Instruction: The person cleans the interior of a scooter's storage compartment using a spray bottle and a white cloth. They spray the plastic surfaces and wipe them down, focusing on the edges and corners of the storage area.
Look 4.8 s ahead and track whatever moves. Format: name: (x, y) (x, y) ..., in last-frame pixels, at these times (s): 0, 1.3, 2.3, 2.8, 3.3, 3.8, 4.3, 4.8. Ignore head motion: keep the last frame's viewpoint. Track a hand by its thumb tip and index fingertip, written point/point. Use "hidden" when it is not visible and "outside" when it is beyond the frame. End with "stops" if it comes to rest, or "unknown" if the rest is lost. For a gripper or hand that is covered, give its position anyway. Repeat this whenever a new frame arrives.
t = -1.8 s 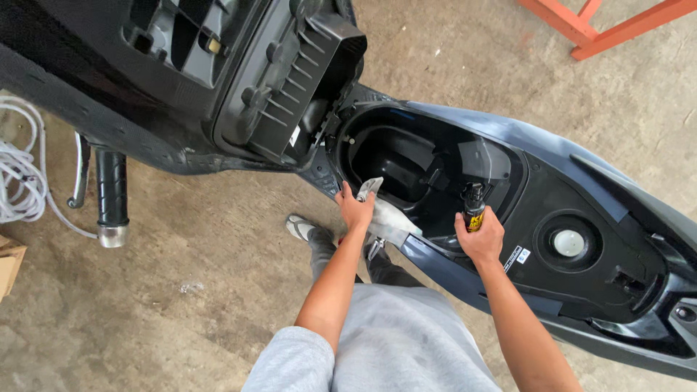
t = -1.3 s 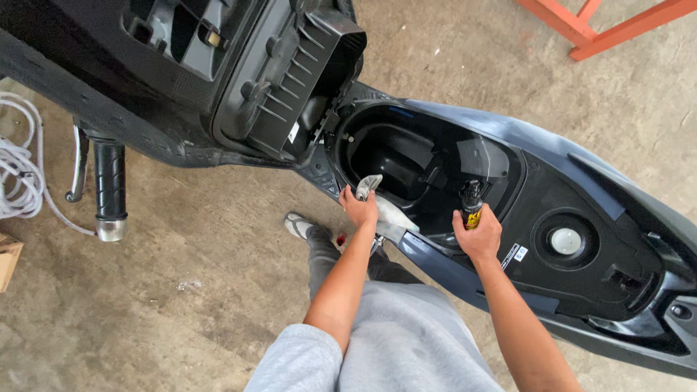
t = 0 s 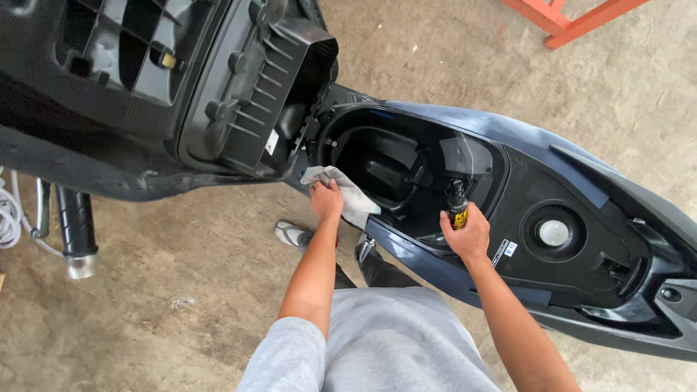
black and yellow spray bottle: (458, 207) (459, 207) (526, 211) (520, 221) (527, 217) (523, 220) (490, 203) (494, 201)
white cloth: (346, 194) (360, 205) (382, 222) (416, 230) (329, 190) (376, 219) (400, 202) (409, 199)
left hand: (333, 180)/(321, 183) (344, 189)/(332, 200) (412, 233)/(406, 233) (447, 232)/(437, 216) (352, 203)/(344, 196) (412, 222)/(401, 212) (428, 198)/(417, 182) (433, 207)/(423, 198)
right hand: (443, 211)/(458, 211) (446, 210)/(460, 212) (507, 210)/(512, 207) (503, 215)/(512, 211) (508, 211)/(516, 207) (505, 211)/(511, 208) (473, 203)/(485, 195) (477, 201)/(483, 198)

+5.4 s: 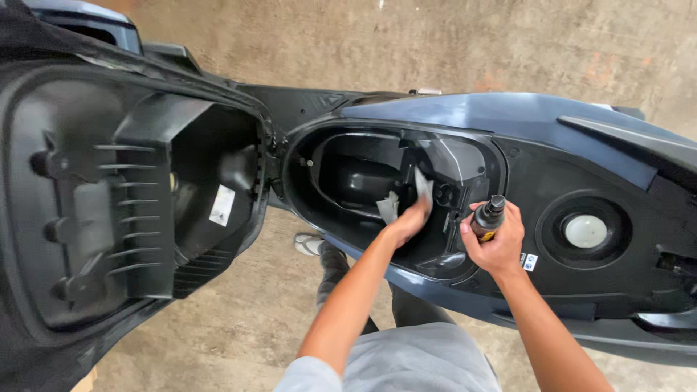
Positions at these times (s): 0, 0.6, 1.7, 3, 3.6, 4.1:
white cloth: (408, 198) (308, 182) (363, 155) (397, 178) (381, 164) (418, 158)
left hand: (427, 202)/(427, 203) (322, 209)/(319, 208) (366, 167)/(366, 168) (409, 200)/(399, 175) (397, 163)/(390, 159) (409, 156)/(409, 149)

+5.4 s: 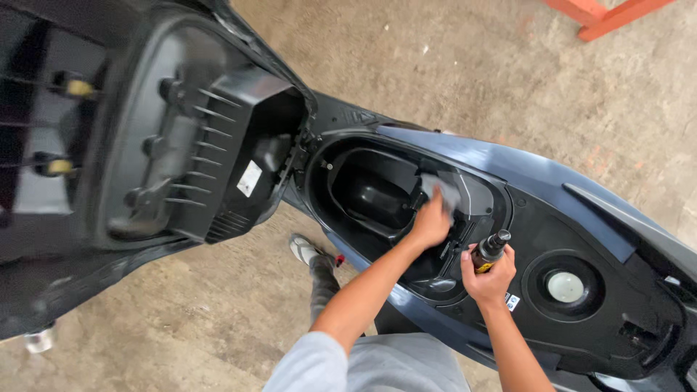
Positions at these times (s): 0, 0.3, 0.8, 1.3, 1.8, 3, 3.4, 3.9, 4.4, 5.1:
black and yellow spray bottle: (488, 252) (485, 245) (484, 246) (489, 245) (515, 283) (305, 266) (289, 282) (289, 280) (309, 250) (313, 258)
white cloth: (440, 191) (415, 250) (431, 261) (369, 242) (463, 276) (318, 245) (281, 275) (269, 262) (275, 259) (269, 260)
left hand: (445, 207)/(436, 185) (406, 270)/(409, 263) (430, 287)/(429, 263) (357, 250)/(356, 246) (448, 318)/(462, 301) (316, 268)/(313, 255) (271, 275)/(270, 261) (267, 264)/(265, 252) (265, 254)/(260, 248) (260, 256)/(258, 250)
right hand: (465, 253)/(472, 251) (462, 246)/(472, 247) (462, 248)/(475, 243) (463, 247)/(480, 240) (504, 273)/(496, 272) (311, 292)/(320, 271) (284, 298)/(289, 287) (285, 291)/(286, 276) (304, 254)/(305, 241) (308, 267)/(310, 254)

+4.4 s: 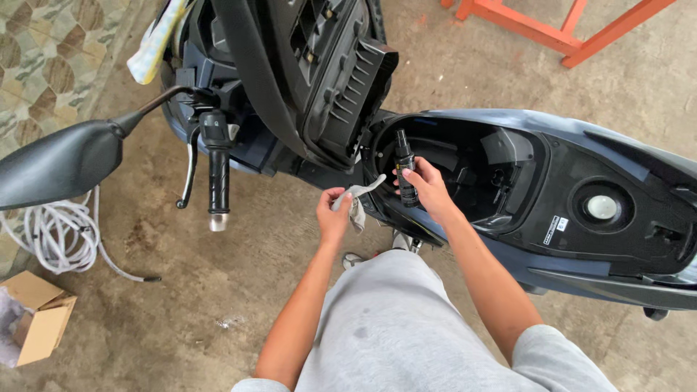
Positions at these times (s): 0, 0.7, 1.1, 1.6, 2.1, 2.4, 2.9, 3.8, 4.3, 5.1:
black and yellow spray bottle: (406, 169) (410, 175) (413, 179) (416, 172) (397, 161) (382, 150) (380, 127) (372, 149) (404, 107) (377, 151)
white cloth: (357, 199) (354, 199) (359, 193) (369, 184) (366, 182) (366, 181) (376, 183) (370, 188) (380, 177) (374, 192)
left hand: (350, 194)/(344, 191) (347, 194)/(344, 192) (350, 192)/(347, 188) (357, 185)/(354, 182) (356, 181)/(353, 178) (361, 177)/(358, 174) (371, 176)/(370, 173) stops
right hand: (404, 170)/(400, 164) (407, 181)/(404, 174) (411, 185)/(410, 178) (413, 176)/(413, 169) (394, 175)/(397, 164) (382, 164)/(389, 150) (371, 140)/(379, 84) (369, 162)/(362, 130) (388, 115)/(406, 81) (377, 165)/(372, 132)

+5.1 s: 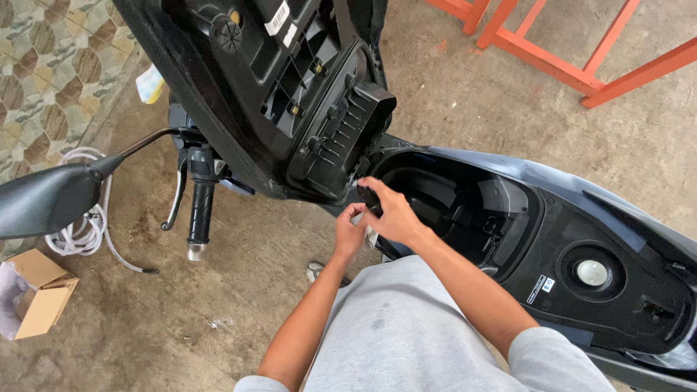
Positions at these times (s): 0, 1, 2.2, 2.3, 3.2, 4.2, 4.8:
black and yellow spray bottle: (370, 197) (383, 214) (307, 217) (308, 214) (311, 216) hidden (293, 215)
white cloth: (367, 229) (381, 192) (332, 145) (343, 123) (388, 85) (293, 205) (317, 209)
left hand: (370, 213)/(369, 209) (372, 199)/(375, 197) (305, 197)/(304, 199) (306, 193)/(307, 197) (314, 200)/(308, 202) (314, 218)/(308, 204) (303, 210)/(292, 194)
right hand: (368, 210)/(366, 179) (393, 193)/(405, 162) (320, 177)/(310, 153) (329, 152)/(322, 128) (371, 108)/(384, 89) (293, 218)/(290, 196) (333, 215)/(315, 200)

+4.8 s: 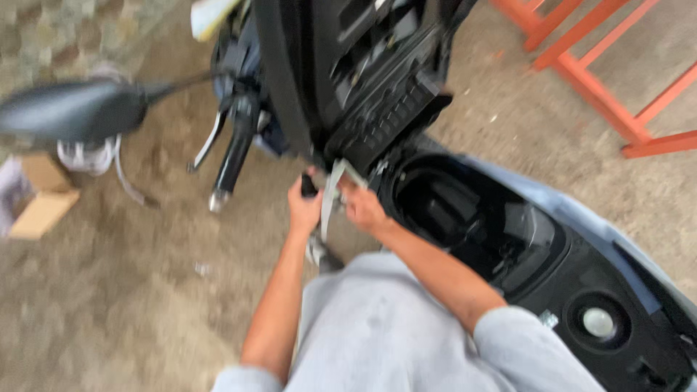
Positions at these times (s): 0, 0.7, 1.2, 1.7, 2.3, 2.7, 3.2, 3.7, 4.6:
white cloth: (337, 189) (349, 187) (347, 193) (348, 187) (348, 193) (360, 209) (360, 162) (365, 154) (351, 171)
left hand: (322, 187)/(314, 168) (329, 166)/(322, 165) (328, 163)/(322, 164) (328, 163)/(322, 160) (329, 166)/(323, 163) (330, 169)/(324, 167) stops
right hand: (351, 199)/(338, 180) (351, 202)/(344, 181) (348, 201)/(342, 180) (346, 201)/(336, 181) (348, 202)/(338, 186) (360, 204)/(354, 190) (365, 162)/(361, 151) (350, 174)/(351, 155) (348, 188)/(342, 180)

